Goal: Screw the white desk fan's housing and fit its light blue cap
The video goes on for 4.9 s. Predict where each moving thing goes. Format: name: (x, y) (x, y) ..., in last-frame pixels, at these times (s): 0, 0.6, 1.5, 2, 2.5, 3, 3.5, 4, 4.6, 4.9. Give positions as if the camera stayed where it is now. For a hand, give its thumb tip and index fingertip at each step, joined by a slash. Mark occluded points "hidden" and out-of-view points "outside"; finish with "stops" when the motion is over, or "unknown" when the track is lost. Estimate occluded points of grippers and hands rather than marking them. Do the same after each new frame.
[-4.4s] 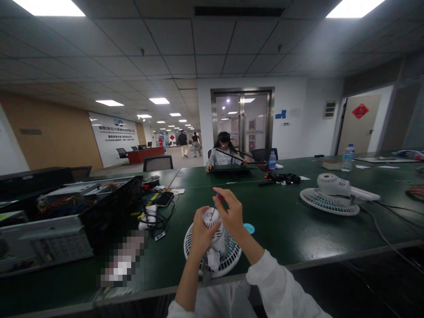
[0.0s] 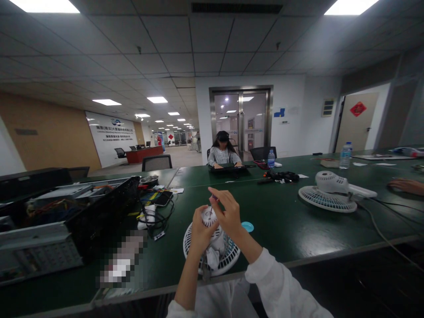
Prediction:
small screwdriver: (213, 203) (214, 204) (214, 203) (212, 203) (225, 200) (221, 202) (219, 205) (219, 201) (229, 201) (237, 202)
right hand: (212, 199)/(207, 189) (213, 199)/(208, 188) (215, 198)/(210, 186) (214, 199)/(208, 187) (221, 199)/(226, 184) (222, 201)/(222, 185) (216, 202)/(214, 185) (221, 200)/(218, 185) (233, 197)/(234, 187) (243, 198)/(246, 191)

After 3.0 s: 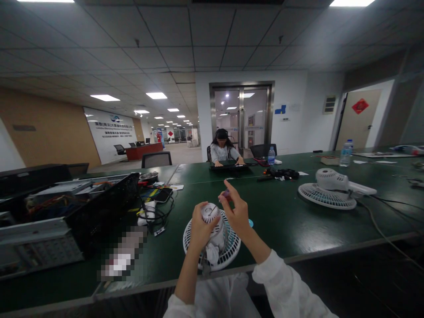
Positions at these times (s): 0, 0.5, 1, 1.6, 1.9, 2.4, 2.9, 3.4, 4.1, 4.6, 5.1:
small screwdriver: (221, 198) (219, 201) (219, 198) (230, 197) (238, 199) (251, 216) (252, 217) stops
light blue round cap: (250, 223) (250, 223) (250, 223) (250, 223) (250, 223) (250, 223) (242, 222) (206, 200) (204, 211) stops
right hand: (222, 197)/(223, 181) (217, 198)/(215, 182) (222, 196)/(218, 181) (234, 193)/(235, 184) (244, 194)/(246, 187) (257, 216)/(252, 217) (246, 220)/(240, 220) (207, 200)/(201, 199) (210, 207)/(203, 208) (209, 208)/(202, 209) (209, 210)/(203, 211)

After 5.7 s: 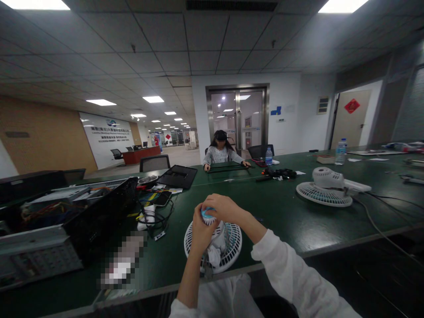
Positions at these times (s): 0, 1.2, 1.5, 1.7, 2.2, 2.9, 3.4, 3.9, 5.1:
right hand: (206, 213)/(203, 211) (211, 203)/(207, 202) (209, 213)/(206, 210) (208, 212)/(207, 209) (207, 204)/(204, 202) (209, 213)/(206, 209) (206, 205)/(205, 204) (206, 212)/(206, 209) (209, 216)/(205, 210)

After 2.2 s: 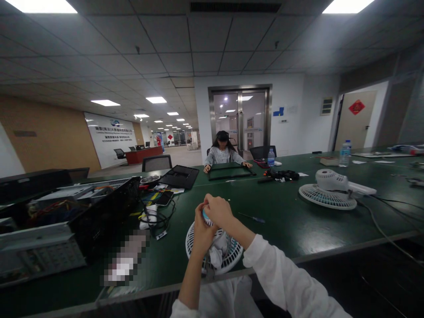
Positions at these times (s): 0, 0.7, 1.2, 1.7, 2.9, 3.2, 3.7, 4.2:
right hand: (208, 205)/(206, 202) (211, 213)/(208, 210) (207, 205)/(206, 204) (207, 212)/(207, 209) (211, 216)/(207, 210) (206, 212)/(210, 208) (210, 202)/(208, 201) (209, 212)/(209, 208)

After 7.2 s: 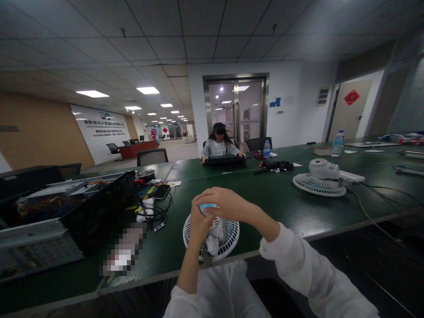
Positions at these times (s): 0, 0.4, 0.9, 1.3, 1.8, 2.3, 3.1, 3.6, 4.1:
light blue round cap: (207, 206) (206, 204) (204, 205) (204, 207) (203, 209) (201, 211) (203, 210) (200, 211) (203, 210)
left hand: (214, 210)/(203, 197) (215, 209)/(202, 197) (214, 211)/(202, 196) (213, 213)/(199, 199) (212, 217)/(197, 203) stops
right hand: (204, 211)/(195, 209) (208, 208)/(202, 205) (204, 199)/(202, 194) (206, 205)/(200, 203) (202, 215)/(200, 207) (199, 205)/(198, 198) (202, 213)/(200, 209) (201, 202)/(199, 198) (207, 213)/(199, 207)

